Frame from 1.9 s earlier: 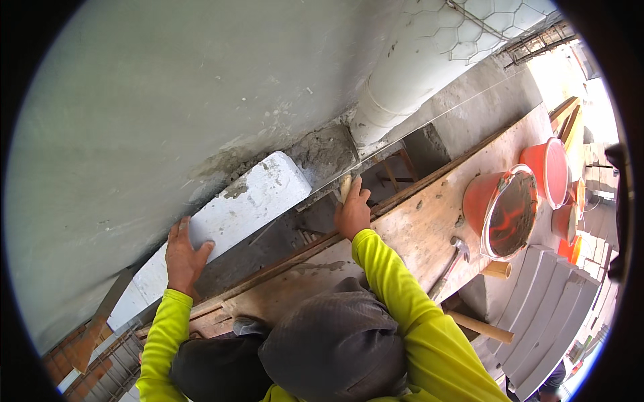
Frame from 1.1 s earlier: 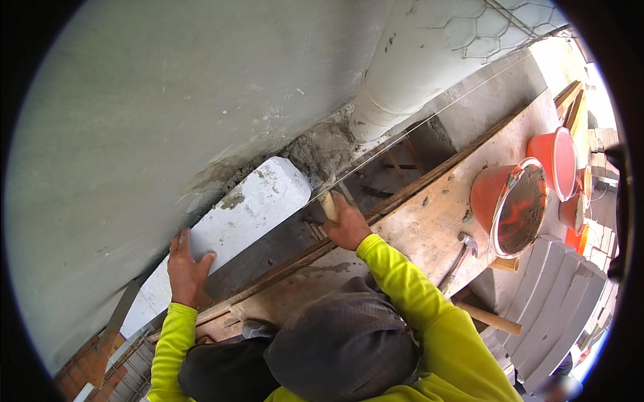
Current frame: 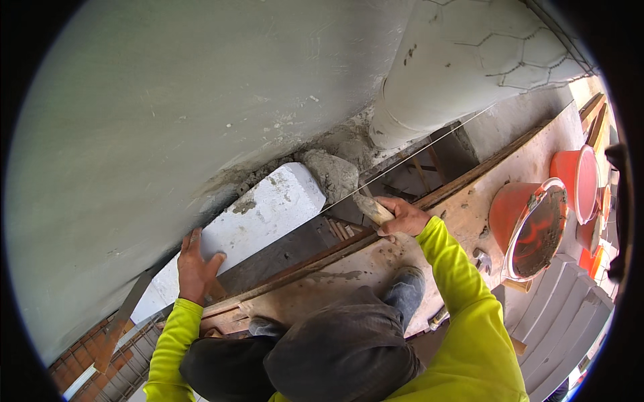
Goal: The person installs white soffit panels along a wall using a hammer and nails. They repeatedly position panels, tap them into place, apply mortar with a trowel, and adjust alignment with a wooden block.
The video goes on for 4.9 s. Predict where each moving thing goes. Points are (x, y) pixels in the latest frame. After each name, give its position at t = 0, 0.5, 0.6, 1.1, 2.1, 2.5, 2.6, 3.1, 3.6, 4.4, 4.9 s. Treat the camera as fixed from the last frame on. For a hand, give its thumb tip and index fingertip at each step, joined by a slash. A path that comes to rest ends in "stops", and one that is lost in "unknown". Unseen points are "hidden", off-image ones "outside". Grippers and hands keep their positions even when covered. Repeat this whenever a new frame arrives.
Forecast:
wooden-handled mortar trowel: (347, 187) (410, 241) (392, 219) (313, 198) (545, 227) (533, 234) (536, 240) (502, 237) (508, 235) (508, 251) (527, 255)
orange bucket with mortar residue: (529, 227) (529, 227) (529, 227) (529, 227) (541, 230) (548, 235) (547, 233) (543, 238) (548, 245) (552, 261) (557, 279)
left hand: (220, 257)/(197, 229) (229, 253)/(203, 226) (231, 251)/(205, 225) (228, 250)/(204, 226) (493, 229)/(499, 208) (494, 236)/(502, 209) (495, 236)/(503, 209) (481, 234)/(489, 214) (483, 234)/(491, 214) (487, 250)/(500, 216) (489, 258)/(510, 223)
right hand: (379, 232)/(362, 207) (426, 321)/(418, 277) (413, 308)/(401, 262) (366, 253)/(347, 212) (535, 266)/(543, 245) (525, 279)/(533, 258) (526, 281)/(537, 260) (505, 277)/(518, 250) (509, 276)/(523, 249) (505, 291)/(517, 267) (508, 289)/(521, 267)

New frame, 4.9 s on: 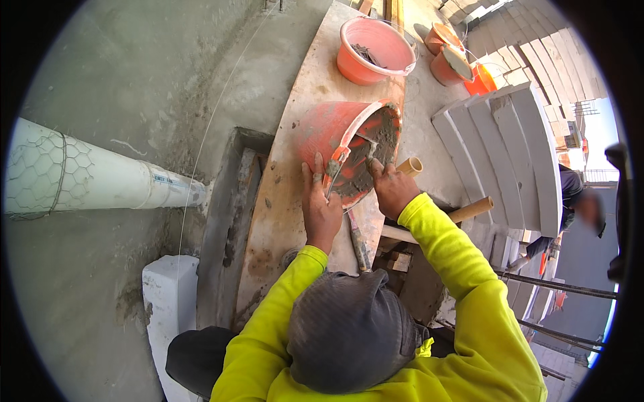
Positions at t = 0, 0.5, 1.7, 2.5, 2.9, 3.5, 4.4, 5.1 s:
wooden-handled mortar trowel: (370, 153) (334, 175) (138, 301) (137, 322) (129, 322) (151, 316) (233, 334) (259, 307)
orange bucket with mortar residue: (350, 153) (342, 151) (379, 116) stops
left hand: (328, 194)/(313, 155) (309, 197)/(306, 182) (201, 355)/(194, 338) (179, 326)/(154, 319) (182, 328)/(159, 322) (192, 350)/(169, 348) outside (182, 401)/(171, 401)
right hand: (385, 190)/(377, 166) (352, 209)/(340, 192) (222, 269)/(187, 258) (174, 262)/(150, 272) (171, 265)/(147, 272) (190, 262)/(166, 261) (259, 292)/(249, 287) (287, 283)/(280, 279)

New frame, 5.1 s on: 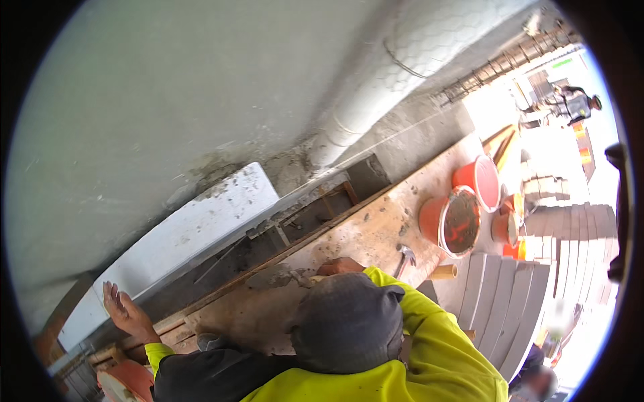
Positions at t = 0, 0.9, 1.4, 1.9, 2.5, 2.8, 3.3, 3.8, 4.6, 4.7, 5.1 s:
wooden-handled mortar trowel: (307, 279) (307, 276) (307, 276) (307, 276) (307, 276) (307, 276) (309, 277) (424, 220) (405, 166) (407, 172) (407, 178)
orange bucket with mortar residue: (451, 221) (451, 221) (491, 256) (471, 259) (481, 253) stops
claw hammer: (402, 261) (402, 261) (402, 261) (402, 261) (403, 269) (414, 258) (444, 253) stops
left hand: (120, 293)/(107, 281) (246, 293)/(256, 274) (238, 287)/(252, 273) (236, 289)/(247, 273) (239, 286)/(248, 269) (243, 285)/(251, 267) (239, 281)/(247, 265) (272, 261)/(286, 245) (379, 224)/(391, 205) (379, 227)/(393, 209) (378, 233)/(389, 213)
right hand: (325, 282)/(320, 276) (473, 255)/(464, 259) (485, 283)/(484, 280) (468, 268)/(466, 271) (390, 276)/(403, 270) (401, 263)/(411, 261) (309, 285)/(305, 269) (390, 263)/(392, 259) (492, 263)/(483, 268) (518, 275)/(512, 274) (534, 293)/(524, 293)

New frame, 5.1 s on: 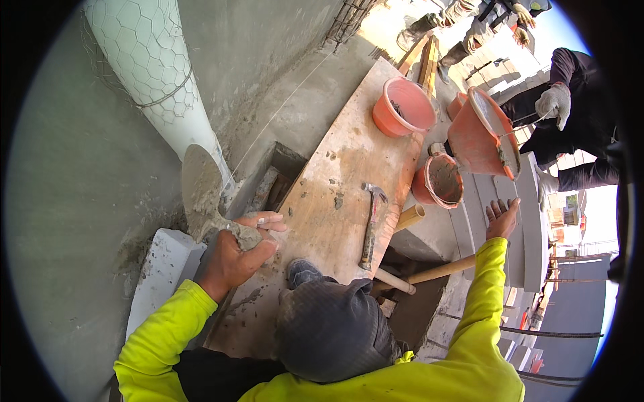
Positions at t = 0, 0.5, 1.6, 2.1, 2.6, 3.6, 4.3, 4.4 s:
wooden-handled mortar trowel: (211, 211) (247, 201) (298, 182) (411, 217) (369, 211) (263, 250) (118, 400) (118, 400)
orange bucket full of mortar: (483, 136) (446, 187) (360, 192) (360, 192) (358, 195) (305, 242) hidden hidden
left hand: (268, 246)/(276, 216) (278, 246)/(282, 225) (330, 237)/(341, 206) (343, 209)/(341, 175) (319, 198)/(312, 187) (160, 345)/(163, 331) (129, 393)/outside (131, 393)/outside
right hand: (519, 199)/(509, 200) (476, 225)/(467, 220) (392, 252)/(398, 237) (415, 264)/(425, 247) (386, 250)/(389, 230) (356, 229)/(340, 211) (141, 355)/(140, 345) (141, 356)/(139, 346)

